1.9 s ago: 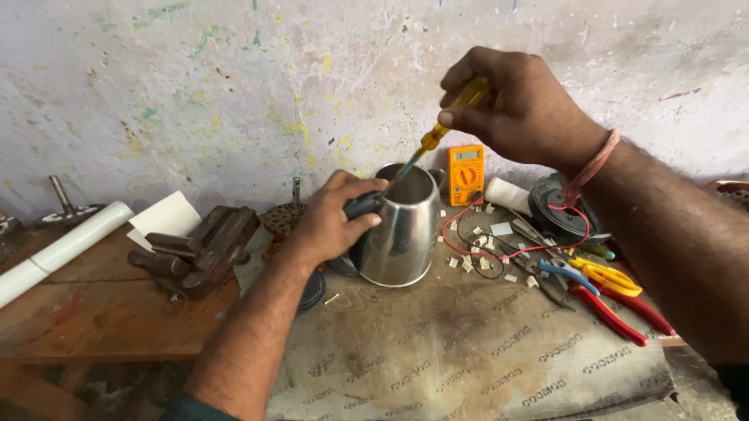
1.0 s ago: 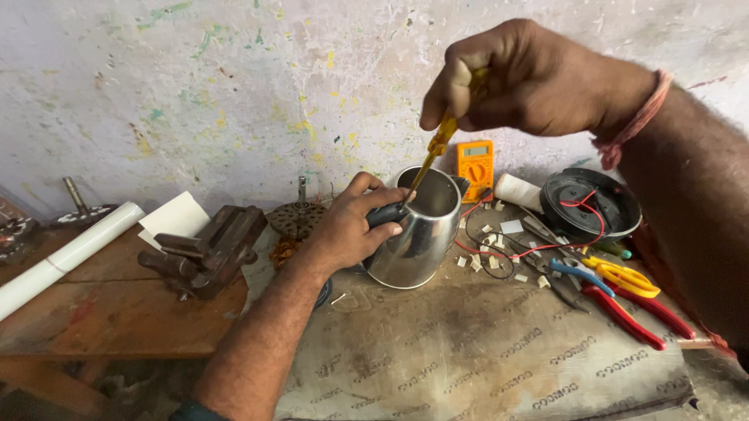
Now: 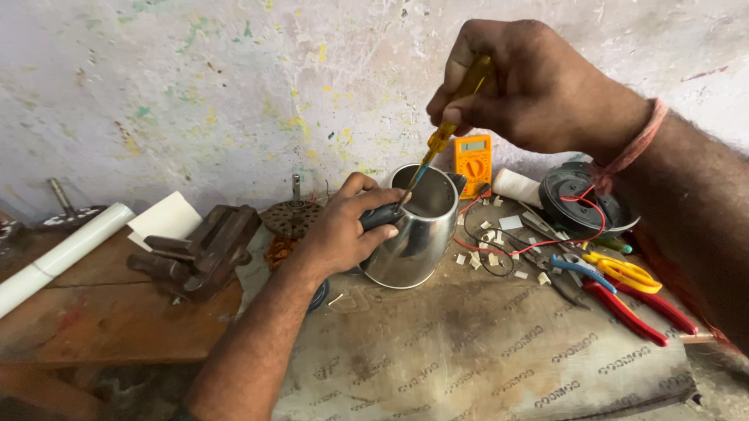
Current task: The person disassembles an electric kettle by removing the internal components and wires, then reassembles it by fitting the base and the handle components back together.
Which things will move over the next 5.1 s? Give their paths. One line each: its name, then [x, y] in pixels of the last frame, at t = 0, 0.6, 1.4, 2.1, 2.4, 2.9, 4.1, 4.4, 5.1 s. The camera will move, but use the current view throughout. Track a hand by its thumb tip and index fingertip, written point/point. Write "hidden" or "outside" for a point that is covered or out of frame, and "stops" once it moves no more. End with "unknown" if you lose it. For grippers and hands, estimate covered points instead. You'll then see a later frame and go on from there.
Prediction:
steel electric kettle with black handle: [410, 229] [410, 232] [407, 228] [360, 124] [407, 171] [449, 227] [423, 234] [423, 235] [426, 224]
yellow-handled screwdriver: [442, 133] [438, 136] [570, 149] [495, 253] hidden hidden hidden hidden hidden
small dark round kettle lid: [317, 294] [317, 294] [317, 294] [317, 294] [317, 294] [317, 294] [280, 284] [271, 284] [271, 284]
left hand: [397, 233]/[403, 194] [396, 236]/[403, 197] [389, 226]/[356, 164] [321, 76]/[278, 63] [387, 161]/[362, 125] [444, 232]/[432, 187] [300, 292]/[278, 256] [392, 292]/[357, 252] [387, 284]/[356, 250]
right hand: [448, 112]/[446, 92] [451, 112]/[436, 82] [607, 140]/[607, 157] [510, 280]/[504, 270] [490, 279]/[496, 258] [457, 256]/[494, 206] [444, 254]/[461, 211] [444, 252]/[461, 211] [442, 247]/[459, 206]

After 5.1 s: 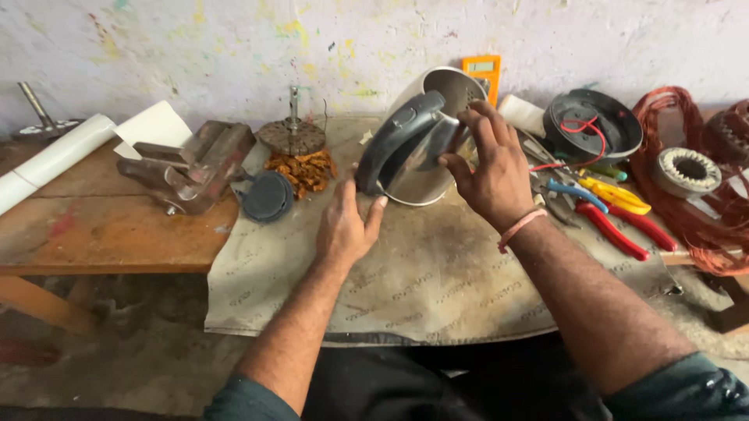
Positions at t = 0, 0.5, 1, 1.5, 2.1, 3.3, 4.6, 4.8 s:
steel electric kettle with black handle: [426, 138] [422, 142] [419, 141] [418, 141] [416, 143] [343, 92] [390, 115] [399, 118]
yellow-handled screwdriver: hidden hidden hidden hidden hidden [532, 158] [474, 209] [474, 209]
left hand: [383, 201]/[353, 166] [383, 203]/[353, 167] [384, 203]/[353, 171] [384, 203]/[353, 170] [382, 197]/[354, 166] [310, 117]/[277, 131] [373, 148]/[342, 154] [384, 152]/[354, 155]
right hand: [442, 160]/[462, 115] [439, 162]/[459, 119] [438, 163]/[458, 119] [437, 164]/[457, 120] [459, 158]/[456, 116] [545, 172]/[550, 172] [579, 178]/[575, 176] [555, 180]/[556, 176]

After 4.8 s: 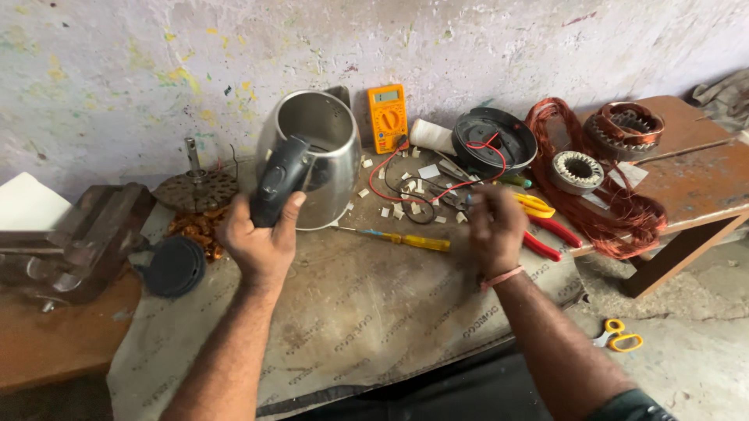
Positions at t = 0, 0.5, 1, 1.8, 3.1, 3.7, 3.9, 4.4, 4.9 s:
steel electric kettle with black handle: [312, 160] [314, 167] [311, 168] [314, 168] [312, 169] [314, 168] [311, 170] [282, 117] [323, 176]
red multimeter test lead: [451, 188] [422, 186] [467, 187] stops
left hand: [302, 198]/[270, 205] [299, 212]/[275, 209] [296, 219]/[273, 212] [295, 219]/[269, 208] [289, 218]/[266, 215] [294, 219]/[268, 210] [293, 218]/[269, 210] [228, 148]/[220, 152] [250, 185]/[256, 187]
right hand: [476, 198]/[476, 193] [452, 162]/[448, 159] [435, 196]/[435, 185] [444, 201]/[439, 199] [458, 189]/[465, 187] [445, 213]/[452, 206] [425, 256]/[434, 235] [433, 248]/[439, 238] [443, 250]/[441, 236]

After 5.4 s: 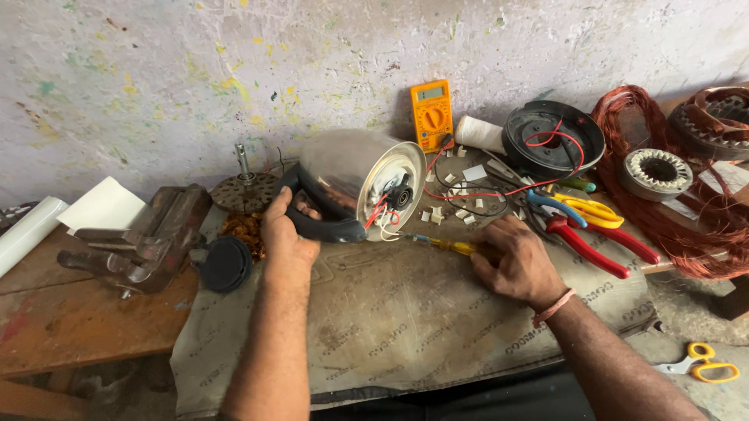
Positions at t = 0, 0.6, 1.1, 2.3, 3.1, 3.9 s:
steel electric kettle with black handle: [357, 184] [344, 194] [348, 193] [336, 198] [336, 198] [343, 193]
round black plastic kettle base cover: [554, 139] [554, 139] [550, 139] [466, 204] [464, 227] [473, 175]
left hand: [284, 189]/[294, 192] [310, 229]/[283, 213] [311, 229]/[296, 216] [352, 266]/[342, 245] [414, 265]/[409, 239] [406, 265]/[401, 249]
right hand: [479, 257]/[478, 242] [520, 219]/[522, 217] [583, 165]/[582, 155] [521, 273]/[484, 256] [485, 288]/[477, 248] [450, 233]/[472, 210]

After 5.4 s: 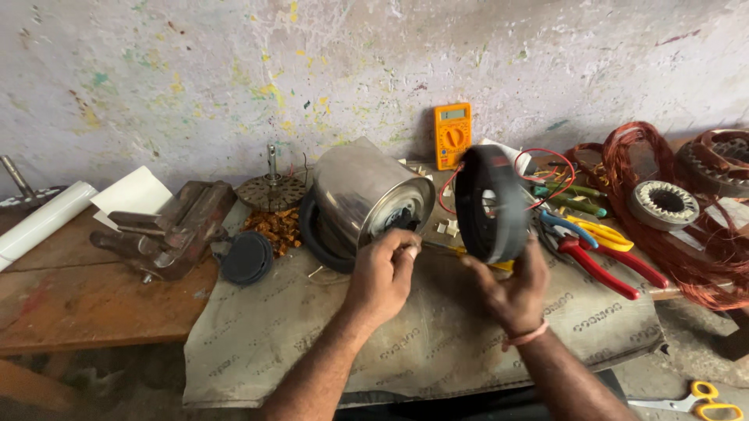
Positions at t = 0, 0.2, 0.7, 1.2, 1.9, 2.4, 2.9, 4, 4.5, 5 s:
steel electric kettle with black handle: [369, 196] [371, 199] [372, 199] [373, 200] [371, 200] [366, 199] [368, 204] [371, 206] [368, 203] [386, 202]
round black plastic kettle base cover: [491, 205] [519, 230] [475, 269] [471, 277] [459, 280] [425, 278] [438, 266] [522, 235] [502, 252] [502, 250]
left hand: [412, 248]/[415, 242] [411, 252]/[413, 245] [434, 255]/[433, 250] [434, 247]/[428, 248] [434, 247]/[426, 248] [405, 248]/[405, 239] [407, 260]/[409, 253] [392, 282]/[375, 261] [390, 277]/[335, 219] [373, 230]/[353, 184]
right hand: [464, 258]/[498, 233] [547, 262]/[554, 241] [494, 249]/[503, 247] [485, 267]/[501, 261] [450, 310]/[479, 286] [421, 343]/[443, 317] [457, 320]/[455, 305] [499, 283]/[526, 227] [525, 292]/[526, 238] [503, 316]/[523, 255]

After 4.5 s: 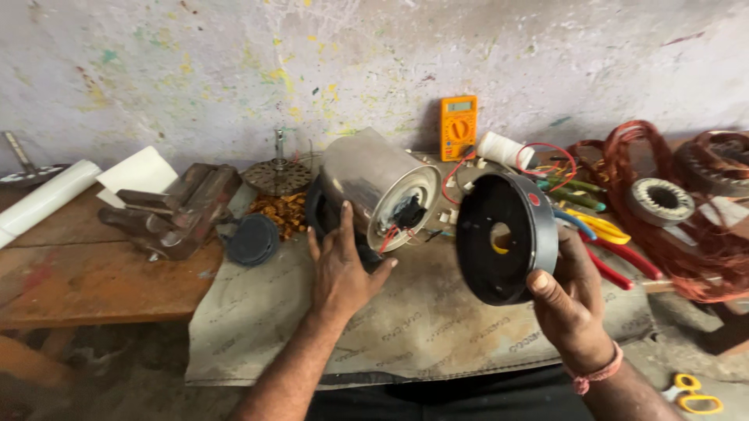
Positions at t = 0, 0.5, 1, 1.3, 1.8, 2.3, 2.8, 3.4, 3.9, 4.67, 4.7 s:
steel electric kettle with black handle: [377, 189] [395, 189] [403, 199] [410, 198] [414, 185] [414, 173] [395, 190] [397, 190] [394, 191] [390, 195] [389, 196]
round black plastic kettle base cover: [507, 239] [507, 237] [476, 235] [475, 233] [488, 235] [520, 211] [440, 188] [444, 199] [446, 199] [434, 197] [433, 198]
left hand: [394, 264]/[343, 204] [380, 216]/[363, 170] [388, 211]/[382, 170] [395, 229]/[399, 174] [365, 191]/[400, 164] [355, 170]/[368, 140] [354, 178]/[371, 151] [354, 187]/[376, 159] stops
right hand: [529, 276]/[531, 226] [505, 300]/[527, 242] [492, 276]/[476, 251] [482, 288]/[476, 248] [488, 279]/[486, 250] [524, 254]/[520, 232] [467, 235]/[439, 205] [466, 251]/[441, 213] [465, 250]/[442, 212] [460, 248]/[434, 211] [460, 247]/[433, 210]

